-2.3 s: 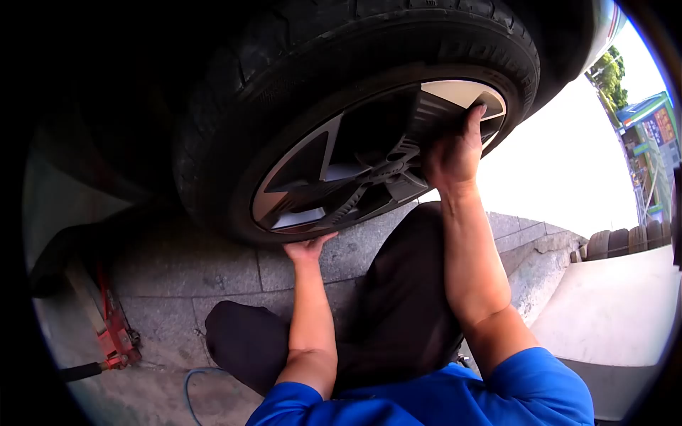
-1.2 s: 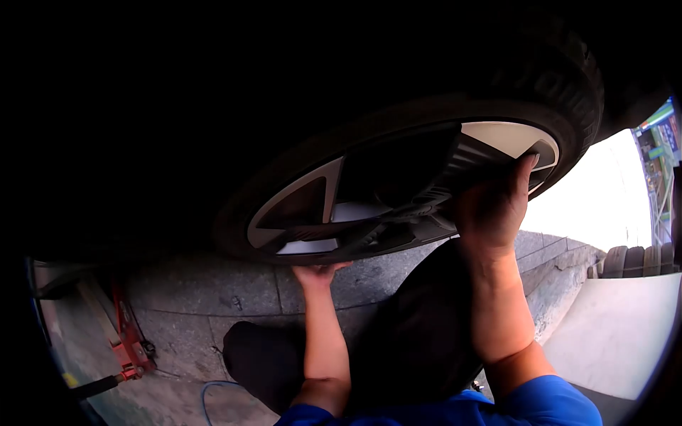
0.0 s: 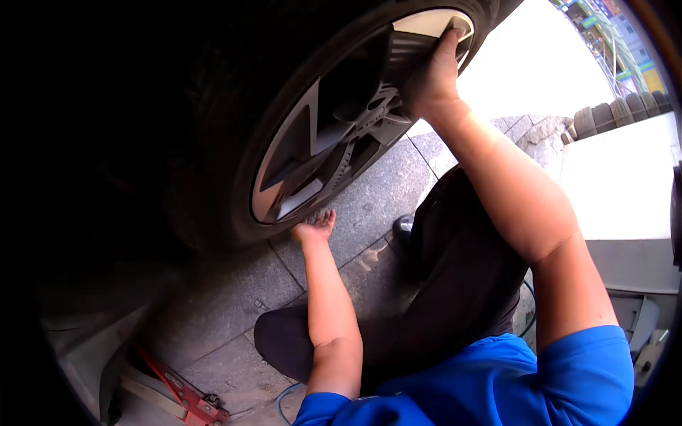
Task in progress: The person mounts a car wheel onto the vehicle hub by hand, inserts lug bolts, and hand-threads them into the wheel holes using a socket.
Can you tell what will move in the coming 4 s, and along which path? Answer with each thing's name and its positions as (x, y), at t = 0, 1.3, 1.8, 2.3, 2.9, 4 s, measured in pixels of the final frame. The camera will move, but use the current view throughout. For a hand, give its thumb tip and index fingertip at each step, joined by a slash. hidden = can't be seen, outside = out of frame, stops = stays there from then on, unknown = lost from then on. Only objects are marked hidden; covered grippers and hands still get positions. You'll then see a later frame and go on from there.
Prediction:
car wheel with tire: (357, 117) (339, 122) (343, 121) (351, 124) stops
left hand: (293, 213)/(307, 211) (280, 238)/(284, 209) (265, 241)/(263, 215) (254, 239)/(236, 216) (265, 238)/(246, 216) (258, 233)/(230, 221)
right hand: (456, 29)/(409, 20) (397, 125)/(376, 112) (395, 117)/(377, 107) (399, 107)/(385, 102) (415, 99)/(404, 97) (421, 95)/(412, 96)

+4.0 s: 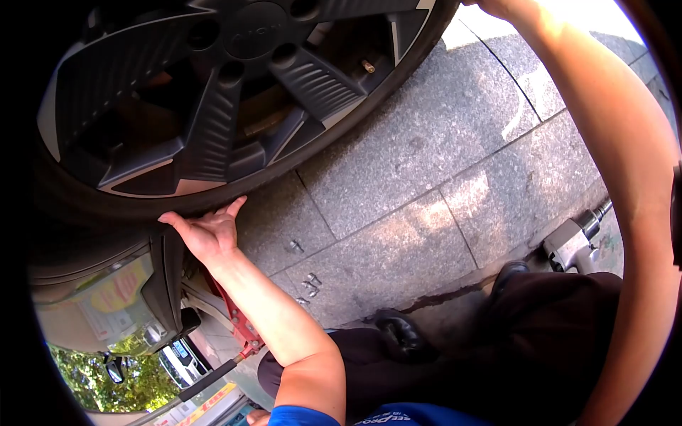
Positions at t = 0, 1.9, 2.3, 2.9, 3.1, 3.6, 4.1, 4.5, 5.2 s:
car wheel with tire: (254, 43) (271, 72) (295, 105) (265, 26) (261, 34) (263, 34) (259, 22) (261, 27) (261, 27)
black lug socket: (603, 209) (603, 209) (603, 209) (603, 209) (610, 205) (636, 165) (393, 175) (355, 133) (351, 139)
silver lug bolt: (295, 247) (295, 247) (295, 247) (295, 247) (295, 247) (295, 247) (295, 247) (295, 247) (345, 166)
left hand: (160, 218)/(187, 190) (217, 187)/(218, 187) (238, 180)/(263, 159) (248, 191)/(272, 163) (252, 192)/(269, 166) (252, 191)/(269, 163) (259, 191)/(278, 168) (293, 224)/(287, 226) (348, 173)/(341, 159)
right hand: outside outside (467, 13)/(484, 16) (613, 200)/(620, 215) (601, 188)/(598, 205) (628, 158)/(633, 168) (409, 177)/(408, 154) (366, 138)/(360, 118) (363, 144)/(361, 122)

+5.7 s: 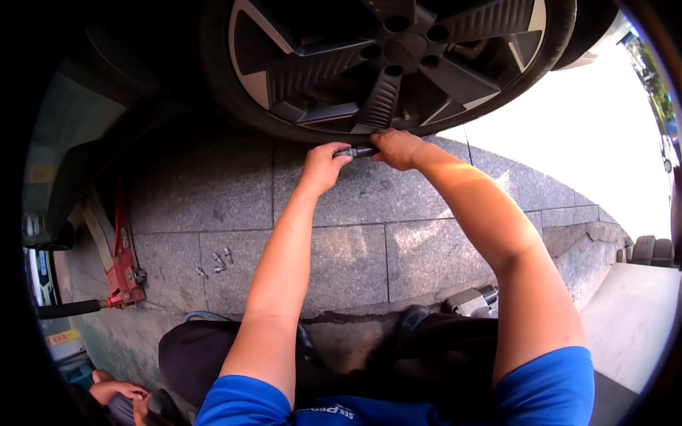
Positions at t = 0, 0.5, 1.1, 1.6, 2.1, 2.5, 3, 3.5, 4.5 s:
black lug socket: (365, 151) (367, 137) (405, 89) (396, 77) (401, 82) stops
silver lug bolt: (345, 153) (350, 130) (407, 76) hidden hidden hidden hidden hidden hidden
left hand: (348, 157)/(345, 146) (337, 132)/(352, 139) (347, 124)/(352, 137) (356, 112)/(359, 130) (348, 119)/(362, 124) stops
right hand: (375, 158)/(375, 143) (370, 147)/(373, 137) (397, 99)/(406, 109) (393, 78)/(397, 87) (405, 78)/(398, 89) (394, 77)/(410, 83) (416, 74)/(407, 87) (397, 77)/(391, 91) (408, 72)/(411, 77)

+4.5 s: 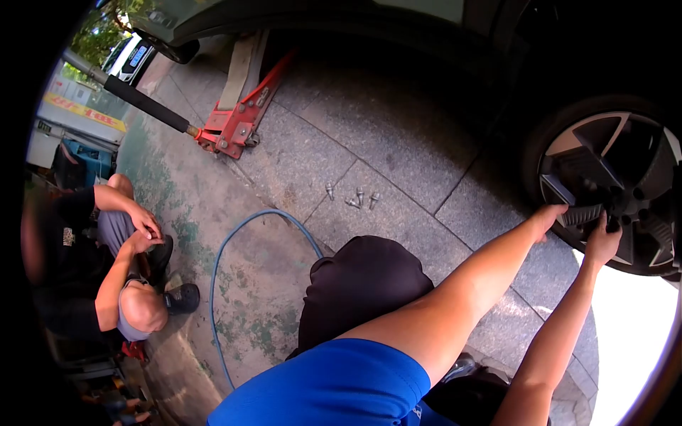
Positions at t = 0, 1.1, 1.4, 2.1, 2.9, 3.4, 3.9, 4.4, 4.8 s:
left hand: (567, 204)/(561, 209) (566, 204)/(561, 209) (567, 204)/(562, 208) (566, 204)/(561, 208) (566, 203)/(560, 210) (567, 204)/(562, 209) (566, 205)/(560, 209) (567, 219)/(567, 216) (415, 184)/(411, 175)

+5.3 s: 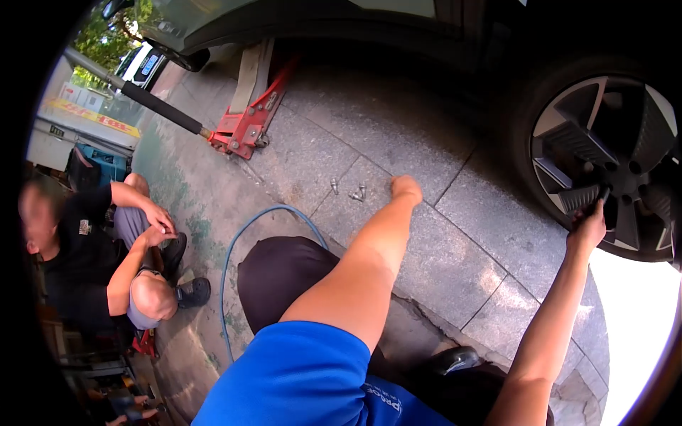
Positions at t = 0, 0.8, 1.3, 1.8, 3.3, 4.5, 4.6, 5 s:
black lug socket: (602, 197) (536, 103) (556, 137) (581, 158) (626, 210) (633, 210) (635, 212) (629, 211)
silver lug bolt: (395, 166) (482, 49) (540, 83) (594, 133) hidden hidden hidden hidden
left hand: (413, 190)/(409, 188) (492, 39)/(499, 40) (546, 77)/(556, 91) (582, 138)/(566, 115) (559, 202)/(551, 175) (552, 194)/(544, 157) (553, 195)/(545, 156) (556, 198)/(551, 161)
right hand: (600, 198)/(590, 203) (536, 119)/(538, 110) (548, 146)/(554, 135) (583, 171)/(579, 156) (623, 202)/(628, 215) (628, 203)/(635, 208) (629, 208)/(630, 207) (627, 207)/(629, 215)

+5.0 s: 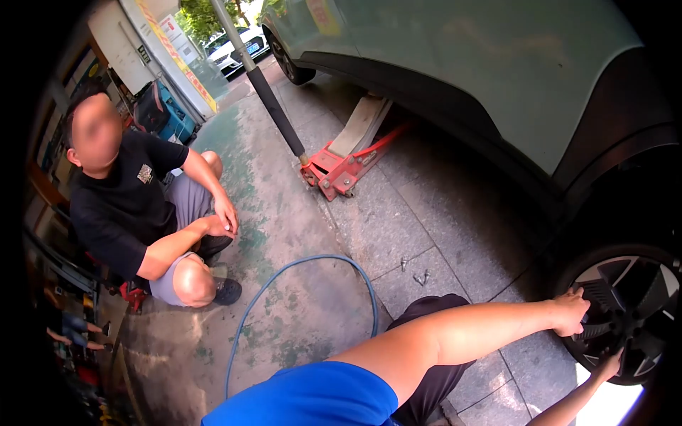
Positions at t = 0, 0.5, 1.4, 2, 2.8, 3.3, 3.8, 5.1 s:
bunch of three silver lug bolts: (417, 274) (417, 274) (417, 274) (417, 274) (417, 274) (417, 274) (417, 274) (585, 324)
left hand: (575, 331)/(581, 306) (573, 331)/(578, 307) (572, 328)/(575, 305) (564, 347)/(563, 335) (570, 321)/(576, 299) (572, 256)/(568, 237) (426, 275)/(435, 262) (592, 307)/(587, 315)

